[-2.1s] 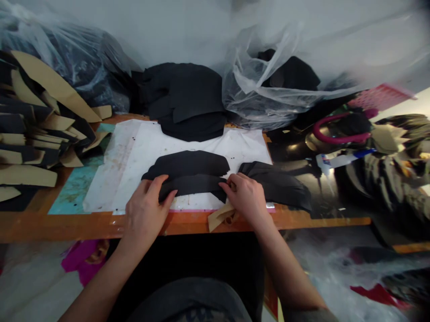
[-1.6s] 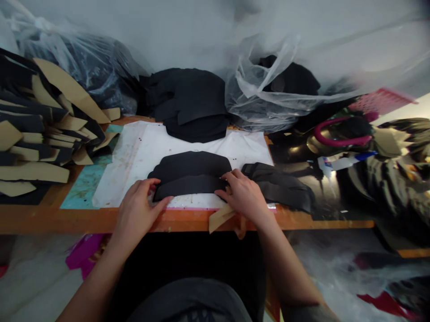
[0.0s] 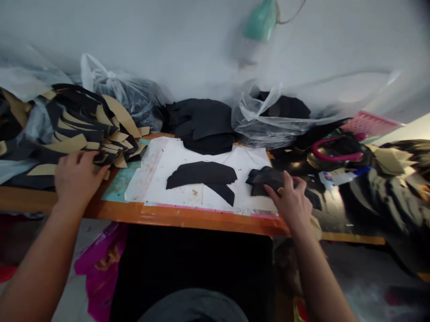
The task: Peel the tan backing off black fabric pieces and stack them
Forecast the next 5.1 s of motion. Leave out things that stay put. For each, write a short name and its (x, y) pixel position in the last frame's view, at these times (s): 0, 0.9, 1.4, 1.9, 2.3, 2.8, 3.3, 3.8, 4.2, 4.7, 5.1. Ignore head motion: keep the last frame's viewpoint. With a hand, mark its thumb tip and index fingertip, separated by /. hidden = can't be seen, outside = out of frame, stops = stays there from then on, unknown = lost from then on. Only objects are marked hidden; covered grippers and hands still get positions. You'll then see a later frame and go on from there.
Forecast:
crumpled tan backing paper: (310, 225) (214, 237) (221, 245) (243, 209) (241, 190) (259, 221) (217, 246) (244, 234) (232, 227) stops
stack of black fabric pieces: (203, 174) (203, 174) (203, 174) (203, 174) (199, 176) (194, 188) (196, 184) stops
black fabric strip: (272, 182) (286, 191) stops
black fabric strip: hidden (163, 176) (189, 206) (189, 203) (192, 205) (186, 232) (187, 215) (198, 206) (192, 201) stops
left hand: (108, 163)/(97, 153) (166, 203)/(178, 199) (196, 240)/(205, 227) unknown
right hand: (266, 183)/(283, 170) (183, 199)/(183, 200) (195, 245)/(208, 238) (270, 178)/(269, 192) (218, 170)/(224, 163) (210, 210)/(206, 188) (199, 261)/(211, 233) (228, 205)/(227, 192) (221, 198)/(220, 182) (219, 197)/(217, 181) (219, 196)/(225, 180)

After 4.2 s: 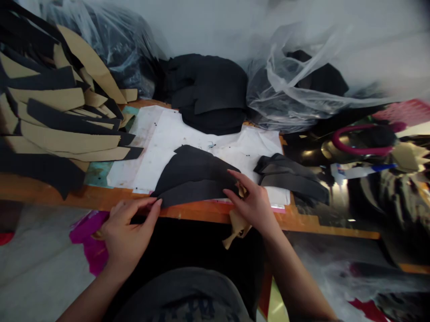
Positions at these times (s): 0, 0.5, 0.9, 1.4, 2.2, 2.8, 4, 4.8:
crumpled tan backing paper: (238, 224) (236, 223) (237, 223) (228, 233) (220, 228) (308, 227) (192, 276) (260, 270)
black fabric strip: (193, 191) (191, 188) (190, 188) (186, 191) (185, 189) (288, 182) (293, 185) (293, 185)
black fabric strip: hidden hidden hidden hidden hidden (140, 154) (141, 198) (134, 240)
black fabric strip: hidden hidden hidden hidden (10, 174) (26, 225) outside hidden
left hand: (157, 202)/(154, 200) (155, 198)/(152, 198) (159, 197)/(146, 194) (165, 202)/(157, 196) (91, 193)/(40, 176) (140, 180)/(136, 158) (166, 230)/(184, 227) (141, 194)/(151, 178)
right hand: (226, 189)/(226, 171) (223, 187)/(223, 169) (222, 186)/(231, 167) (207, 196)/(208, 175) (205, 191)/(205, 178) (298, 181)/(307, 184) (171, 241)/(188, 240) (243, 209)/(242, 207)

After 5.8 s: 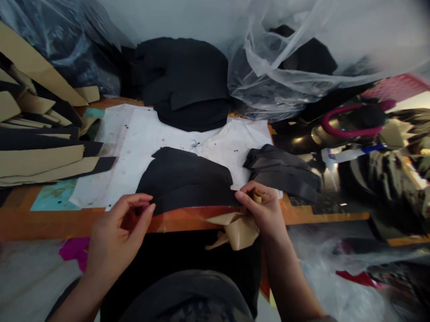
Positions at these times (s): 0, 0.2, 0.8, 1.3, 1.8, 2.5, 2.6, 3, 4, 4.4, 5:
crumpled tan backing paper: (237, 231) (238, 231) (228, 221) (226, 221) (230, 233) (221, 227) (220, 227) (221, 226) (303, 217) (289, 219) (185, 292)
black fabric strip: (193, 196) (196, 195) (192, 189) (184, 191) (187, 193) (183, 188) (183, 188) (183, 189) (283, 172) (275, 174) (292, 190)
left hand: (154, 207)/(149, 197) (166, 207)/(158, 197) (162, 204)/(154, 189) (142, 200)/(144, 184) (149, 204)/(148, 186) (146, 194)/(141, 181) (147, 193)/(141, 181) (148, 191)/(137, 177) unknown
right hand: (235, 192)/(241, 200) (234, 192)/(241, 199) (227, 186)/(235, 196) (225, 189)/(234, 198) (226, 192)/(233, 197) (223, 192)/(231, 201) (223, 192)/(231, 201) (222, 190)/(229, 196) (289, 176)/(305, 181) (283, 180)/(292, 173) (170, 235)/(170, 236)

